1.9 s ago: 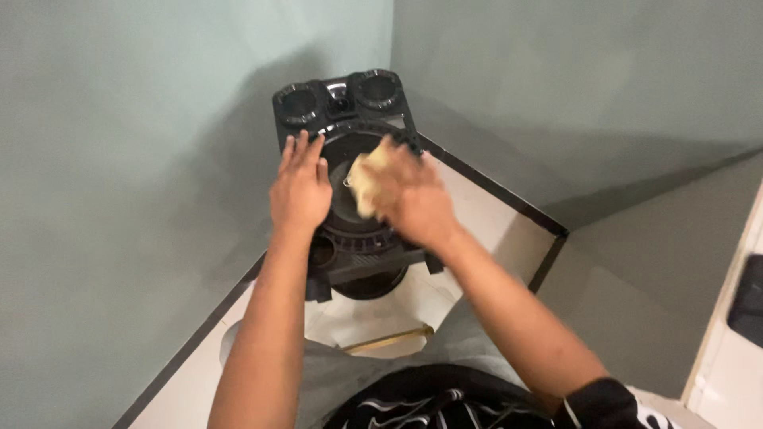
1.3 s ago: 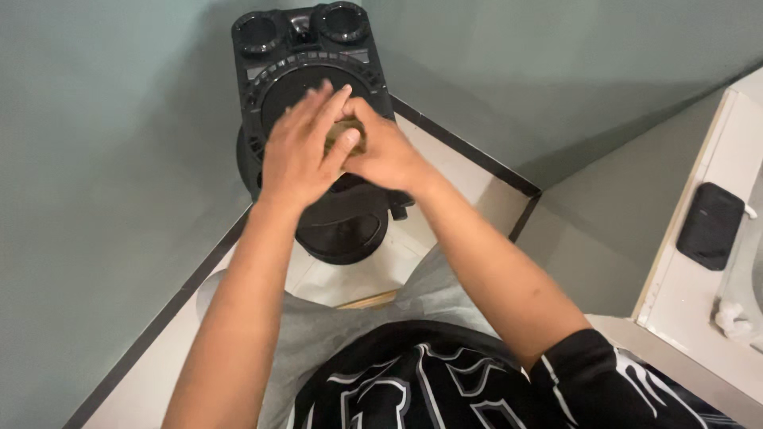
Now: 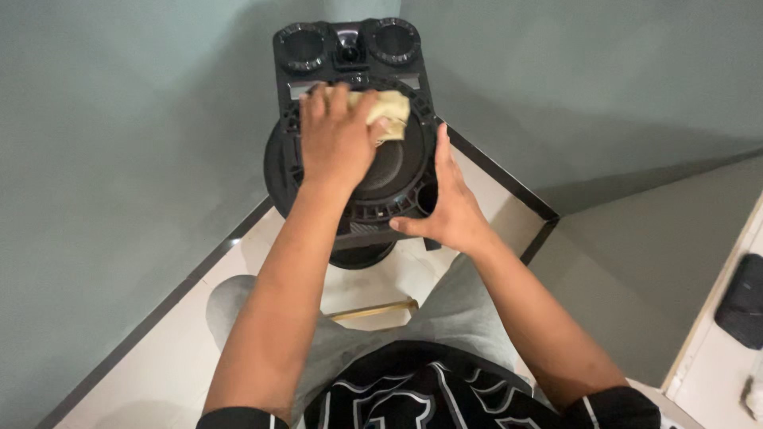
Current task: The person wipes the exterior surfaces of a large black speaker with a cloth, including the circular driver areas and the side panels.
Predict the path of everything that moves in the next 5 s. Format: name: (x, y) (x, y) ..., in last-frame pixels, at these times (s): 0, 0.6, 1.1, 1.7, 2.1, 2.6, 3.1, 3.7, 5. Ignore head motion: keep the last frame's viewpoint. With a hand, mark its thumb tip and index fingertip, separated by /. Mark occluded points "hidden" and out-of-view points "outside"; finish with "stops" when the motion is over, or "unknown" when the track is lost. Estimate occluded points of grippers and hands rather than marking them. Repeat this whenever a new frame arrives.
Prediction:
large black speaker: (355, 133) (348, 134) (354, 135) (367, 129) (368, 117) (368, 125) (370, 124) (375, 134) (365, 144)
pale yellow cloth: (379, 113) (356, 104) (362, 116) (386, 173) (389, 177) (415, 177) (414, 153) (447, 151) (440, 165)
left hand: (382, 122)/(370, 93) (371, 121)/(356, 95) (366, 133)/(353, 107) (374, 194)/(367, 163) (382, 203)/(375, 174) (407, 201)/(405, 169) (401, 171)/(399, 141) (440, 174)/(439, 137) (408, 138)/(387, 108)
right hand: (396, 227)/(451, 127) (392, 231)/(449, 129) (396, 232)/(456, 129) (403, 217)/(453, 133) (416, 222)/(456, 146) (439, 221)/(456, 145) (444, 228)/(459, 152) (438, 243)/(454, 184) (437, 176)/(456, 155)

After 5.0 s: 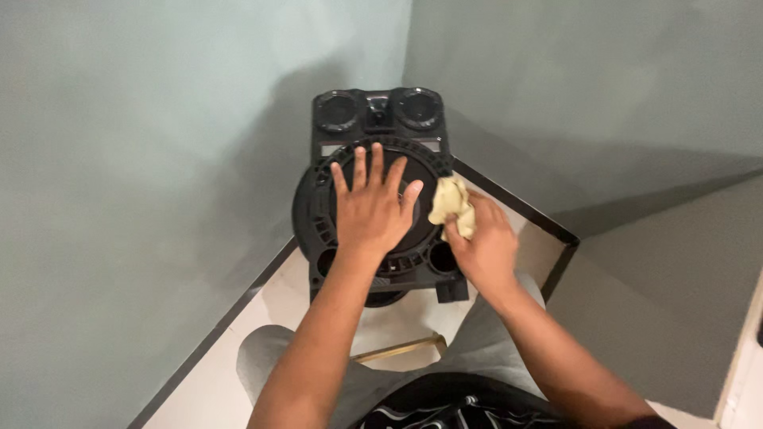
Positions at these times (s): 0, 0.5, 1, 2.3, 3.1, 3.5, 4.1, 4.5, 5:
large black speaker: (381, 191) (366, 181) (370, 165) (366, 162) (351, 176) (356, 172) (366, 175) stops
pale yellow cloth: (452, 204) (395, 202) (378, 191) (388, 190) (361, 204) (328, 176) (332, 211) (320, 221) (328, 242)
left hand: (421, 184)/(399, 157) (420, 199)/(404, 156) (399, 212)/(382, 179) (396, 211)/(387, 182) (371, 224)/(355, 196) (336, 194)/(319, 171) (333, 229)/(330, 201) (344, 238)/(326, 218) (346, 258)/(328, 236)
right hand: (450, 214)/(466, 194) (402, 232)/(394, 170) (391, 218)/(404, 164) (391, 252)/(403, 177) (422, 253)/(409, 177) (375, 180)/(391, 139) (361, 170)/(384, 134) (356, 174)/(377, 134) (360, 172)/(371, 131)

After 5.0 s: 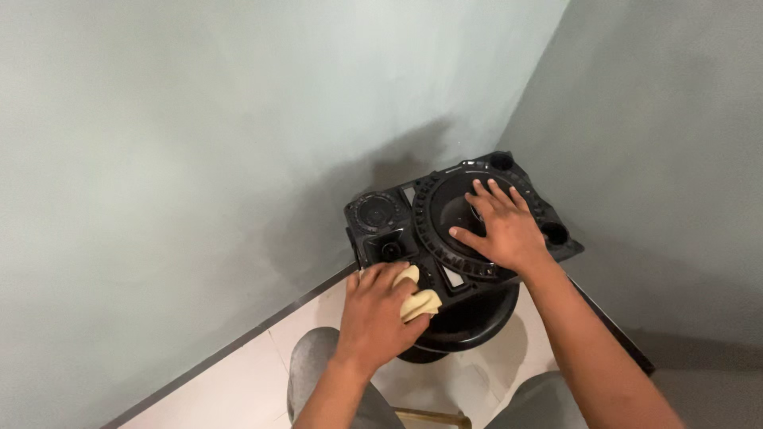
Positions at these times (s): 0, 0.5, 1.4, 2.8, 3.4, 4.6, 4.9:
pale yellow cloth: (411, 297) (417, 262) (447, 285) (395, 228) (430, 306) (390, 294) (406, 287)
left hand: (425, 318)/(413, 290) (412, 305)/(408, 242) (471, 321)/(447, 260) (397, 230)/(389, 205) (434, 319)/(437, 299) (392, 301)/(387, 280) (423, 289)/(415, 274)
right hand: (454, 232)/(472, 194) (463, 213)/(491, 176) (476, 220)/(515, 172) (455, 229)/(478, 186) (454, 228)/(480, 189) (454, 223)/(483, 188) (456, 222)/(485, 187)

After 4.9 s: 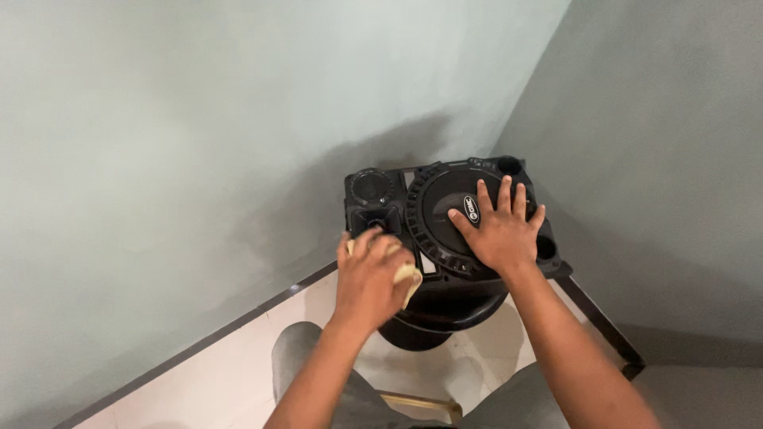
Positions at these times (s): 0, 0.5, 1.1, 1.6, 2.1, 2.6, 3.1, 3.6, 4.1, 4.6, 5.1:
pale yellow cloth: (399, 274) (386, 224) (380, 265) (372, 223) (378, 261) (353, 223) (401, 244) (356, 215) (381, 250) (371, 231) (388, 236)
left hand: (416, 277)/(409, 262) (393, 218)/(375, 206) (400, 272)/(389, 255) (377, 220)/(358, 205) (400, 282)/(389, 267) (372, 232)/(359, 218) (428, 277)/(419, 257) (370, 225)/(357, 205) (406, 271)/(392, 255) (382, 227)/(367, 213) (410, 252)/(386, 219)
right hand: (452, 214)/(483, 181) (450, 207)/(488, 178) (450, 211)/(483, 177) (452, 209)/(488, 178) (452, 211)/(485, 178) (455, 212)/(484, 178) (451, 212)/(480, 176) (450, 211)/(478, 172) (455, 210)/(469, 177) (438, 210)/(463, 175) (437, 210)/(463, 176)

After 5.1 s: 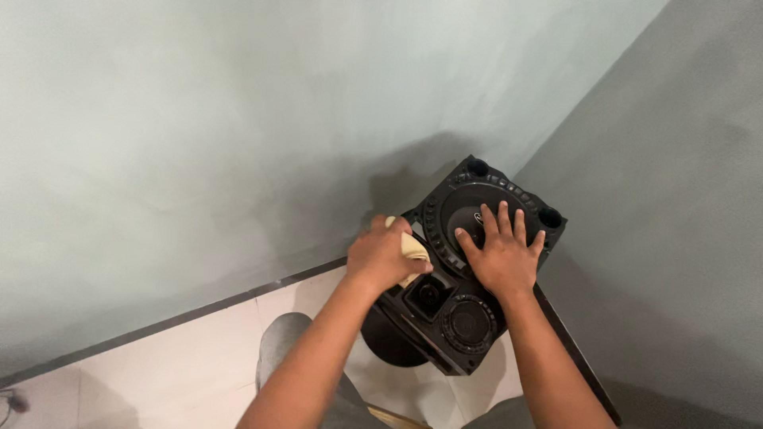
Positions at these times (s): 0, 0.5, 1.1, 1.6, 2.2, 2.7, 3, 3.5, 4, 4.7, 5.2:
pale yellow cloth: (409, 248) (370, 257) (387, 263) (372, 244) (412, 263) (403, 242) (375, 262) (424, 285) (386, 229) (416, 272) (390, 259)
left hand: (427, 268)/(409, 232) (383, 252)/(368, 235) (406, 284)/(392, 238) (390, 243)/(378, 223) (434, 274)/(424, 227) (420, 245)/(405, 219) (392, 265)/(386, 233) (438, 311)/(442, 271) (404, 229)/(388, 197) (432, 294)/(433, 250) (403, 255)/(392, 225)

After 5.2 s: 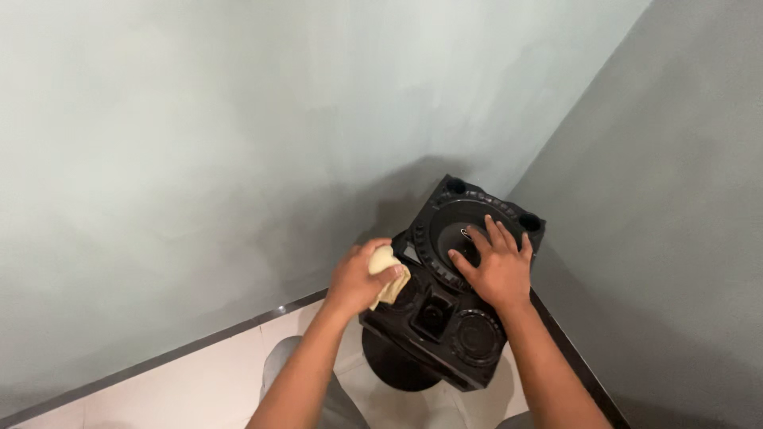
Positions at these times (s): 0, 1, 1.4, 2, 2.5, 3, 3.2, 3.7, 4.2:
large black speaker: (455, 284) (470, 278) (466, 282) (461, 282) (460, 289) (468, 285) (459, 284) stops
pale yellow cloth: (387, 274) (385, 218) (425, 291) (491, 257) (476, 247) (444, 275) (490, 226) (477, 219) (477, 206)
left hand: (400, 270)/(388, 241) (374, 209)/(364, 207) (415, 282)/(397, 263) (479, 249)/(470, 217) (425, 220)/(417, 206) (420, 211)/(412, 198) (417, 211)/(413, 198) (405, 213)/(404, 197) (398, 219)/(387, 201)
right hand: (452, 254)/(469, 230) (441, 278)/(463, 235) (450, 267)/(465, 235) (481, 248)/(490, 211) (462, 260)/(484, 220) (455, 292)/(446, 253) (487, 242)/(492, 209) (470, 232)/(471, 201) (471, 217)/(475, 188)

